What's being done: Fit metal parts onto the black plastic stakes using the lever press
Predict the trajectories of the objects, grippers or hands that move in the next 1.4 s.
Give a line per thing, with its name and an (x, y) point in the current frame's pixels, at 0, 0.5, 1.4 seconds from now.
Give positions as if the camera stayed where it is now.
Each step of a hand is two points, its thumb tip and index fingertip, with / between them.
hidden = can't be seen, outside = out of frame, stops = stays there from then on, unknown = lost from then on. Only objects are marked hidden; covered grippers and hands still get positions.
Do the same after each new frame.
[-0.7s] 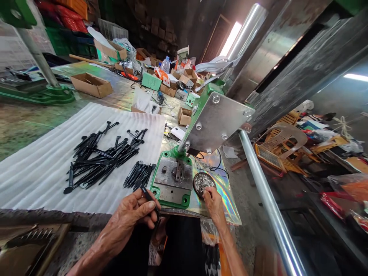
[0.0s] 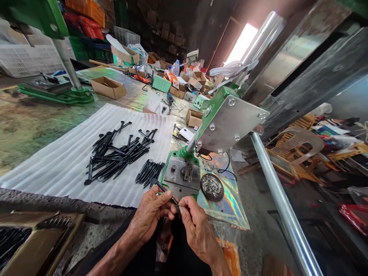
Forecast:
black plastic stake: (170, 197) (167, 197) (175, 185)
left hand: (176, 192)/(170, 195) (174, 192)/(168, 194) (185, 184)/(180, 186)
right hand: (183, 207)/(180, 213) (181, 209)/(177, 213) (181, 191)/(182, 195)

